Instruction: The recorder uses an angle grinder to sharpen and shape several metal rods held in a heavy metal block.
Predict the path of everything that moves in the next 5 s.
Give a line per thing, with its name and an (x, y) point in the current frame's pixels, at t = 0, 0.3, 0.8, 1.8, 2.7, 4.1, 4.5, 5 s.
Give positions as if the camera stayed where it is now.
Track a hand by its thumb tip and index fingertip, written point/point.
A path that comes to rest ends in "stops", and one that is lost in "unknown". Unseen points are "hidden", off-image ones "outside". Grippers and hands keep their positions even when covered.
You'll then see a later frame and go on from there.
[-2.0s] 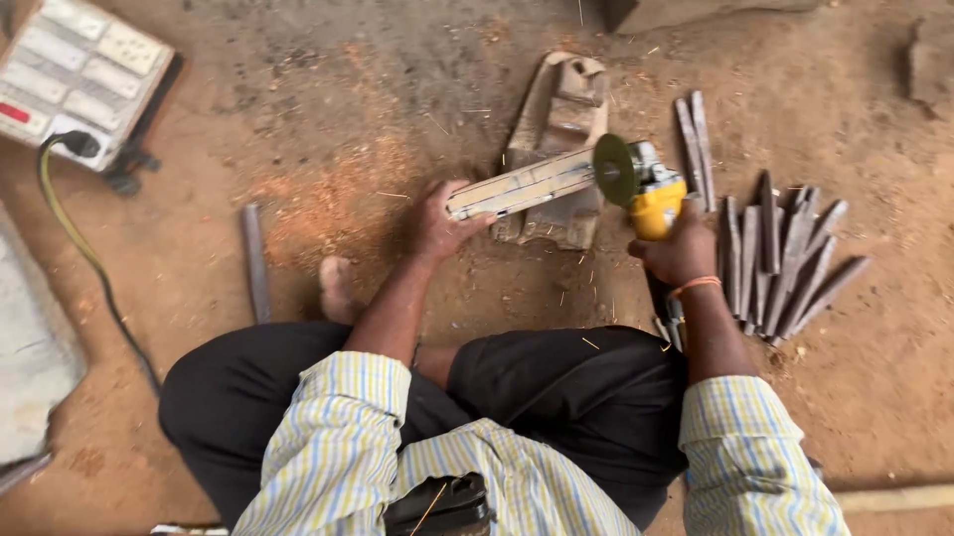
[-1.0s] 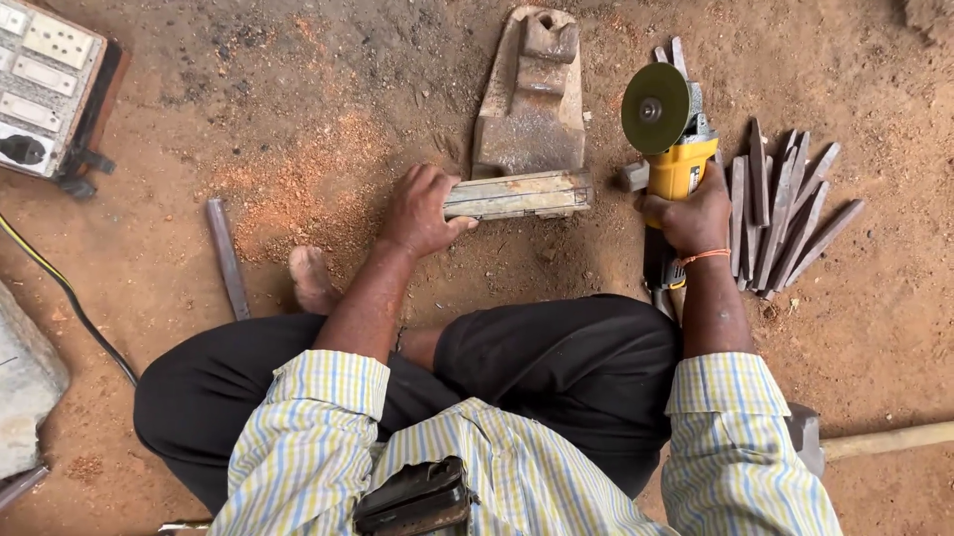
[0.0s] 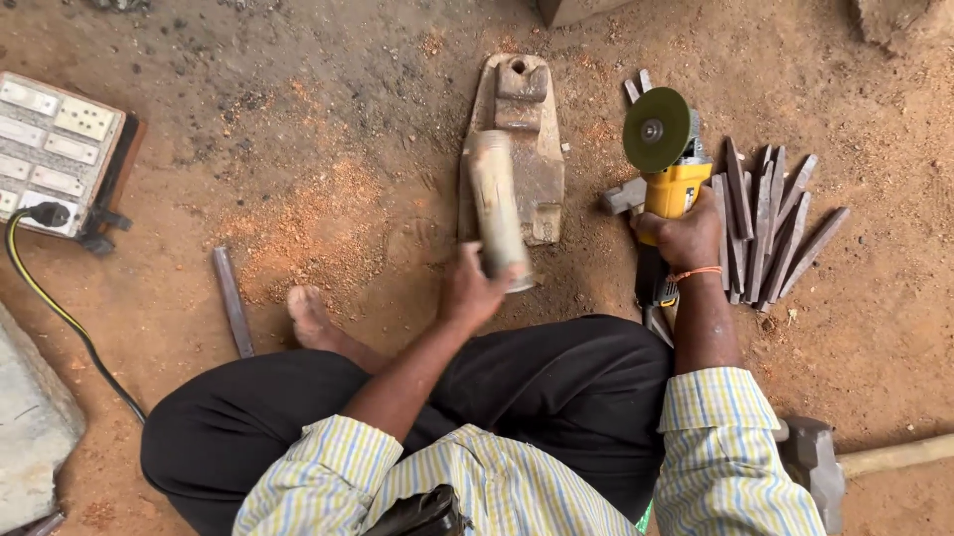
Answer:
yellow angle grinder: (672, 179) (677, 177) (667, 182) (629, 182) (624, 181) (625, 173) stops
wooden handle with square holes: (499, 211) (517, 209) (518, 179) (507, 169) stops
left hand: (510, 260)/(468, 244) (506, 260)/(496, 191) (475, 214)/(502, 162) (477, 197)/(494, 145) (476, 194)/(491, 146) (482, 195)/(494, 146) (482, 193)/(493, 139) (487, 191)/(497, 135)
right hand: (638, 217)/(676, 189) (646, 213)/(681, 185) (640, 220)/(677, 188) (613, 233)/(659, 187) stops

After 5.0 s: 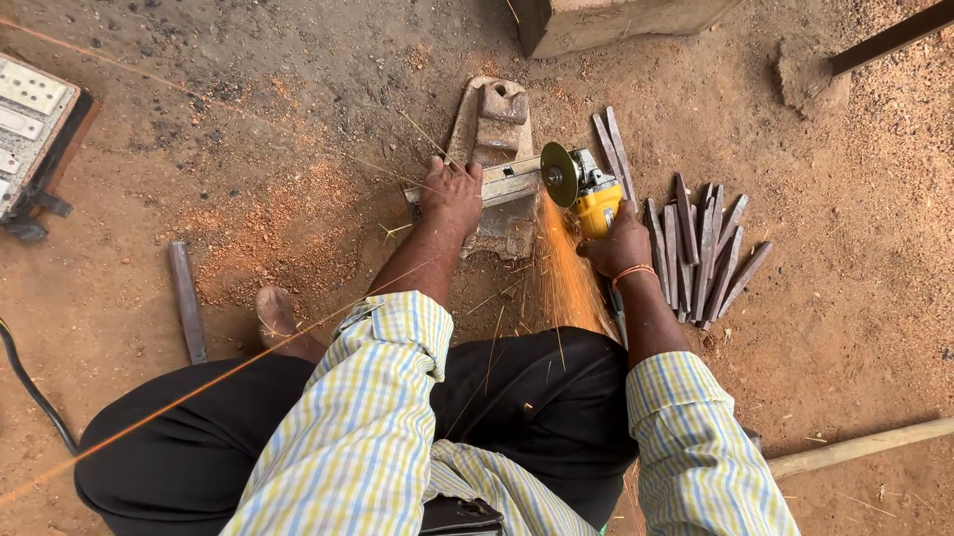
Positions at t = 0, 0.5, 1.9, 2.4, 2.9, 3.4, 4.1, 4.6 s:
yellow angle grinder: (593, 201) (595, 201) (595, 203) (657, 194) (653, 196) (626, 198) (614, 200) (609, 200)
wooden handle with square holes: (481, 185) (481, 183) (482, 184) (517, 236) (484, 186) (496, 193) (499, 181) (497, 180)
left hand: (460, 210)/(471, 156) (469, 196)/(473, 155) (470, 189)/(471, 157) (493, 206)/(530, 183) (459, 242)/(440, 192) (451, 223)/(454, 176) (471, 213)/(472, 161) (461, 204)/(471, 160)
right hand: (578, 251)/(622, 205) (582, 248)/(620, 210) (584, 247)/(626, 206) (621, 226)/(660, 205) (619, 228)/(657, 206) (605, 241)/(646, 207) (596, 248)/(644, 205) (591, 250)/(642, 203)

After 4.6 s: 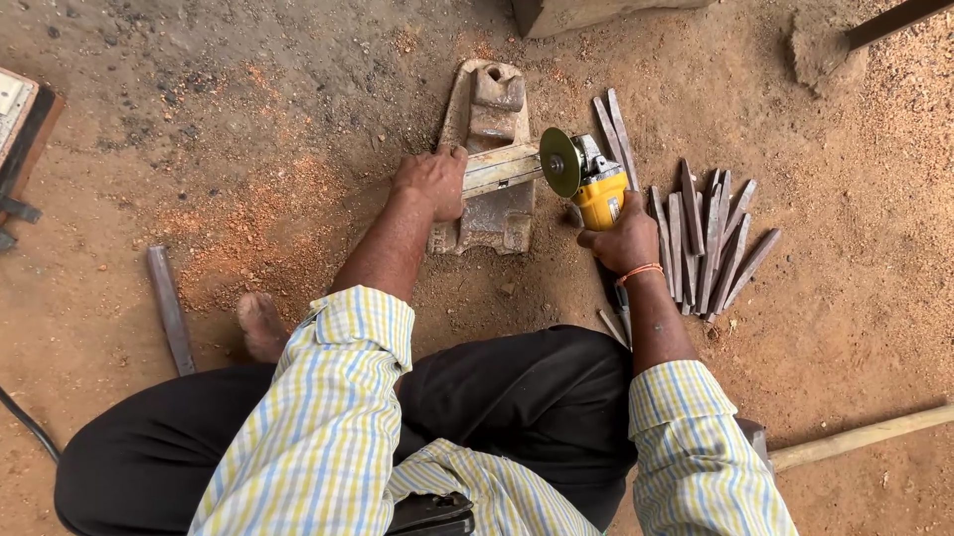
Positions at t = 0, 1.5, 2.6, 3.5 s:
left hand: (442, 199)/(452, 152) (436, 197)/(449, 159) (465, 212)/(466, 167) (455, 212)/(461, 166)

